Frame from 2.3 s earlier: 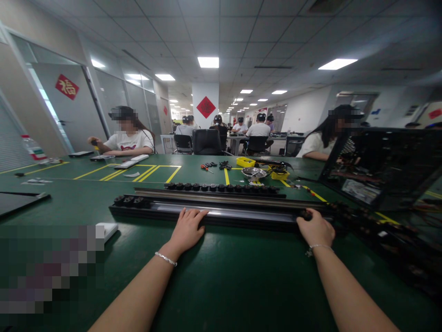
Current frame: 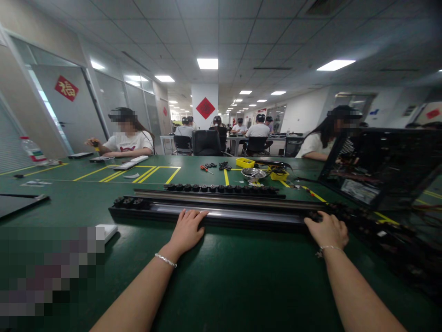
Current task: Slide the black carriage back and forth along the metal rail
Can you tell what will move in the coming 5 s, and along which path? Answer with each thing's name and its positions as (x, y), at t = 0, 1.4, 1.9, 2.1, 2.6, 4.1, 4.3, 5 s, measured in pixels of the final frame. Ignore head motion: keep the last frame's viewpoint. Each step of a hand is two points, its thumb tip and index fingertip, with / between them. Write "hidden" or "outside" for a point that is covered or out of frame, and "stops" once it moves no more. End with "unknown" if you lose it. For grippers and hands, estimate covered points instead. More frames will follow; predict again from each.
black wheeled carriage: hidden (317, 219) (322, 219) (323, 219) (327, 220) (336, 220) (337, 221) (346, 224)

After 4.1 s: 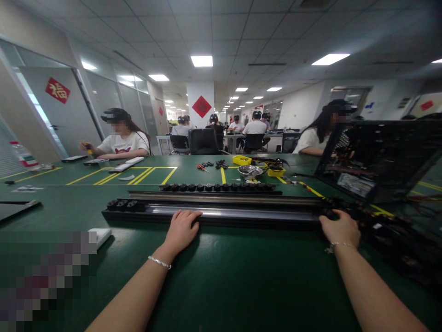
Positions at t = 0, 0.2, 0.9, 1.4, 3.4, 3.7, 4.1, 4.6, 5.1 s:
black wheeled carriage: (332, 215) (334, 216) (342, 218) (346, 220) hidden hidden hidden hidden hidden
black wheeled carriage: (132, 204) (132, 204) (132, 204) (132, 204) (132, 204) (132, 204) (132, 204) (136, 206) (140, 208)
left hand: (196, 222)/(202, 215) (197, 221)/(202, 215) (198, 219)/(199, 217) (198, 219)/(199, 218) (197, 220)/(199, 218) (198, 220)/(199, 218) (199, 219)/(201, 217) (146, 205)/(127, 201) (150, 208)/(129, 204)
right hand: (322, 214)/(333, 212) (323, 214)/(335, 212) (330, 217)/(340, 215) (334, 218)/(345, 218) (382, 224)/(390, 216) (368, 221)/(378, 209) (276, 214)/(272, 204) (277, 215)/(271, 207) (276, 215)/(270, 208)

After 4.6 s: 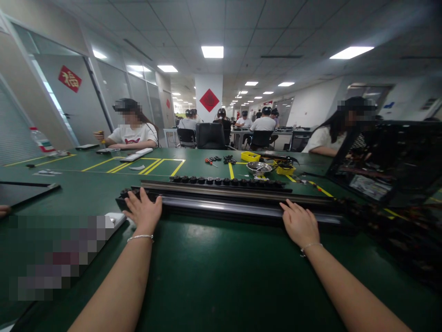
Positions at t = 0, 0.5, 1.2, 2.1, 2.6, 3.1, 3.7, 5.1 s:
black wheeled carriage: (150, 195) (154, 197) (154, 196) (158, 197) (163, 198) (166, 198) (169, 198) hidden
left hand: (160, 194)/(141, 189) (163, 197)/(143, 192) (162, 198)/(146, 194) (164, 198)/(152, 194) (167, 199)/(159, 196) unknown
right hand: (287, 212)/(281, 204) (287, 212)/(280, 205) (284, 212)/(279, 205) (284, 212)/(279, 205) (284, 211)/(279, 206) (275, 218)/(277, 204) (280, 212)/(278, 204) (281, 211)/(277, 204)

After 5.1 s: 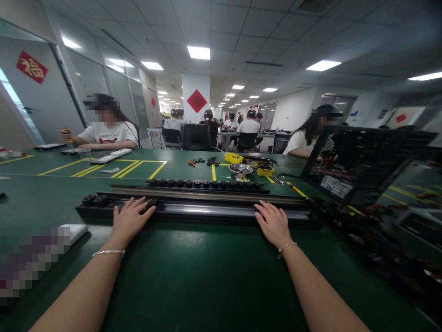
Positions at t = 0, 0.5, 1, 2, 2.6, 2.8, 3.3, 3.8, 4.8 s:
black wheeled carriage: hidden (153, 203) (153, 203) (160, 204) (162, 205) (162, 204) (165, 205) (167, 205) (171, 204)

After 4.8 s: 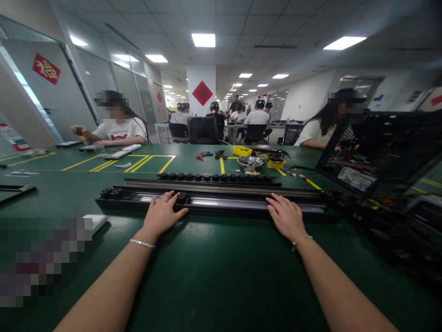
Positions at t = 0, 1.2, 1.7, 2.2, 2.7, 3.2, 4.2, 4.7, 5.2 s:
black wheeled carriage: (182, 197) (186, 197) (187, 198) (188, 198) (189, 198) (192, 198) (191, 199) (196, 199) (198, 198)
left hand: (186, 209)/(179, 194) (189, 210)/(183, 195) (189, 211)/(186, 196) (189, 211)/(186, 196) (190, 212)/(188, 196) (192, 213)/(190, 197) (190, 209)/(188, 199) (192, 211)/(192, 199) (194, 214)/(194, 200)

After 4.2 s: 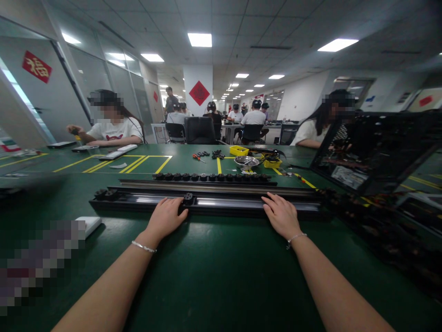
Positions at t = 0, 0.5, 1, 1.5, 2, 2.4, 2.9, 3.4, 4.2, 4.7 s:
black wheeled carriage: (188, 199) (193, 199) (194, 198) (198, 198) (201, 199) (201, 199) (201, 199) (204, 199) stops
left hand: (187, 209)/(184, 200) (188, 211)/(189, 199) (190, 214)/(191, 200) (192, 216)/(194, 200) (193, 216)/(195, 200) (193, 217)/(195, 201) (194, 217)/(196, 202) (195, 217)/(198, 202) stops

